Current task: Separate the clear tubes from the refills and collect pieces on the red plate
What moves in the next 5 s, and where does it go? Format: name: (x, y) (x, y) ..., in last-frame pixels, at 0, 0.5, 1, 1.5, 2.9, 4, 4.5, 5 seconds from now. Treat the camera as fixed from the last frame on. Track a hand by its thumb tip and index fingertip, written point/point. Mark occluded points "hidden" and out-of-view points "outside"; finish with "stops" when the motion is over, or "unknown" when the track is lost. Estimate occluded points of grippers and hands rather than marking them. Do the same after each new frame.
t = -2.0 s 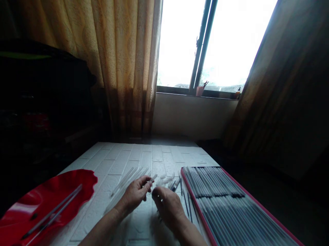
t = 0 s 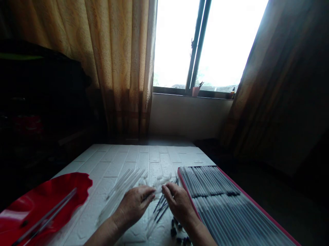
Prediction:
clear pen barrel: (152, 195) (151, 194) (152, 196) (153, 194) (153, 194) hidden (150, 191) (159, 199)
assembled gray pen: hidden hidden hidden hidden (247, 218) (66, 203) stops
left hand: (155, 195)/(159, 193) (155, 195)/(157, 196) (156, 195)/(157, 200) (158, 195)/(159, 194) (157, 199)/(161, 194) unknown
right hand: (163, 185)/(165, 197) (164, 183)/(162, 194) (162, 190)/(162, 198) (175, 178)/(169, 184) (247, 220)/(250, 226) unknown

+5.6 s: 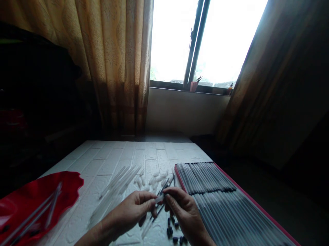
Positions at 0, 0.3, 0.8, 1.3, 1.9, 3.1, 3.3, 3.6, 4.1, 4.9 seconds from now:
clear pen barrel: (155, 201) (154, 202) (154, 201) (154, 202) (158, 210) (156, 208) (155, 207) (154, 210) (153, 207) (156, 210)
left hand: (163, 201)/(163, 211) (161, 199)/(162, 209) (162, 200)/(162, 210) (161, 203)/(160, 214) (163, 211)/(164, 222) (160, 211)/(162, 222) (156, 211)/(160, 215) (154, 210)/(152, 219) (148, 195)/(149, 198) (140, 192)/(143, 189)
right hand: (165, 197)/(162, 195) (168, 195)/(165, 190) (166, 196)/(162, 191) (167, 198)/(160, 197) (165, 198)/(177, 217) (166, 198)/(176, 219) (163, 202)/(161, 210) (161, 209)/(154, 209) (166, 204)/(161, 209) (171, 210)/(169, 214)

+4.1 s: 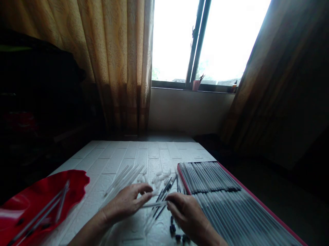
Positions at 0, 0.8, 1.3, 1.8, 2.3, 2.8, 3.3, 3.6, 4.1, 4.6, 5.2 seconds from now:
clear pen barrel: (156, 204) (159, 207) (167, 188) (165, 183) (164, 185) (156, 193) (145, 198) (146, 199) (145, 195) (147, 195) (247, 210)
translucent pen cap: hidden (143, 188) (143, 181) (144, 180) (148, 181) (145, 182) (140, 182) (141, 183) (140, 179) (141, 179) hidden
left hand: (151, 193)/(152, 196) (143, 190)/(146, 187) (145, 181)/(142, 179) (146, 182)/(144, 178) (148, 184)/(151, 179) (144, 178)/(145, 182) (142, 175)/(143, 183) (143, 176)/(143, 185) (140, 173)/(145, 184) (136, 170)/(143, 183) (152, 185)/(152, 196)
right hand: (169, 202)/(164, 207) (174, 208)/(172, 211) (178, 190)/(174, 189) (177, 188)/(174, 185) (177, 189)/(173, 187) (163, 201)/(163, 213) (147, 210)/(144, 220) (150, 210)/(144, 220) (148, 207)/(143, 217) (151, 203)/(143, 216) (244, 209)/(238, 206)

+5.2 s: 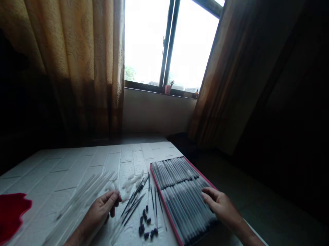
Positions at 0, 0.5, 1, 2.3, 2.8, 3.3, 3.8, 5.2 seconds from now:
clear pen barrel: (202, 193) (205, 200) hidden hidden hidden hidden hidden hidden
clear pen barrel: hidden hidden hidden (102, 221) (101, 226) (109, 202) (121, 190) (131, 196)
black ink refill: hidden hidden hidden (131, 214) (129, 214) (131, 204) (139, 189) hidden
left hand: (121, 192)/(121, 204) (123, 194)/(121, 206) (109, 181)/(110, 191) (115, 193)/(115, 197) (116, 196)/(115, 199) (109, 183)/(111, 180) (116, 197)/(114, 203) (129, 210)/(130, 216)
right hand: (199, 193)/(197, 192) (205, 203)/(201, 198) (198, 193)/(194, 191) (143, 201)/(136, 200) (140, 204)/(135, 209) (140, 201)/(136, 207) (151, 187)/(150, 184) (147, 205)/(146, 209)

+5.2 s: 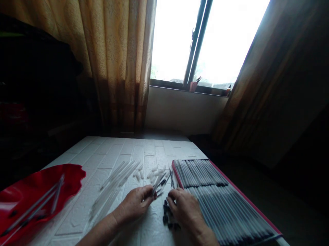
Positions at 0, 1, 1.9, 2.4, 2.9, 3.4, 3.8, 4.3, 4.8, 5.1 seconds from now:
clear pen barrel: (156, 186) (155, 194) (156, 197) (156, 193) (157, 197) (157, 195) (158, 198) (157, 194) (160, 196) (159, 193)
black pen end plug: (168, 200) (168, 184) (172, 193) (170, 191) (172, 195) (171, 192) (173, 195) (171, 189) (175, 190) (172, 186)
left hand: (155, 197)/(155, 203) (148, 203)/(155, 207) (150, 201)/(150, 207) (150, 198)/(151, 203) (150, 202)/(150, 209) (151, 199)/(151, 205) (151, 203)/(152, 209) (149, 201)/(151, 205) (152, 204)/(151, 211) (153, 203)/(153, 209)
right hand: (170, 197)/(168, 201) (170, 188)/(166, 184) (172, 188)/(175, 202) (171, 191)/(168, 189) (171, 186)/(177, 206) (171, 190)/(171, 195) (172, 186)/(177, 205) (172, 187)/(170, 192) (175, 183)/(179, 201) (174, 185)/(170, 185)

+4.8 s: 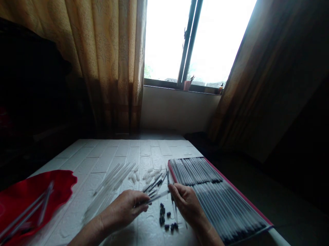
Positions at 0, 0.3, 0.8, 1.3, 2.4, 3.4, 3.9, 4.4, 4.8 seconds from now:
clear pen barrel: (156, 197) (155, 195) (157, 192) (164, 197) (171, 177) (149, 179) (152, 180) (152, 186) (139, 191)
translucent pen cap: hidden hidden hidden hidden (141, 189) (133, 173) (138, 177) (138, 186) (132, 178)
left hand: (148, 206)/(148, 213) (149, 205)/(149, 211) (152, 208)/(155, 210) (154, 205)/(156, 213) (137, 194)/(143, 189) (133, 172)/(132, 170) (141, 179)/(141, 175) (140, 187)/(143, 182) (131, 169)/(135, 178)
right hand: (170, 184)/(176, 201) (169, 185)/(166, 185) (166, 185)/(165, 179) (174, 179)/(175, 176) (182, 170)/(183, 172) (162, 184)/(160, 182) (164, 182)/(162, 180) (163, 186)/(161, 188) (141, 206)/(140, 215)

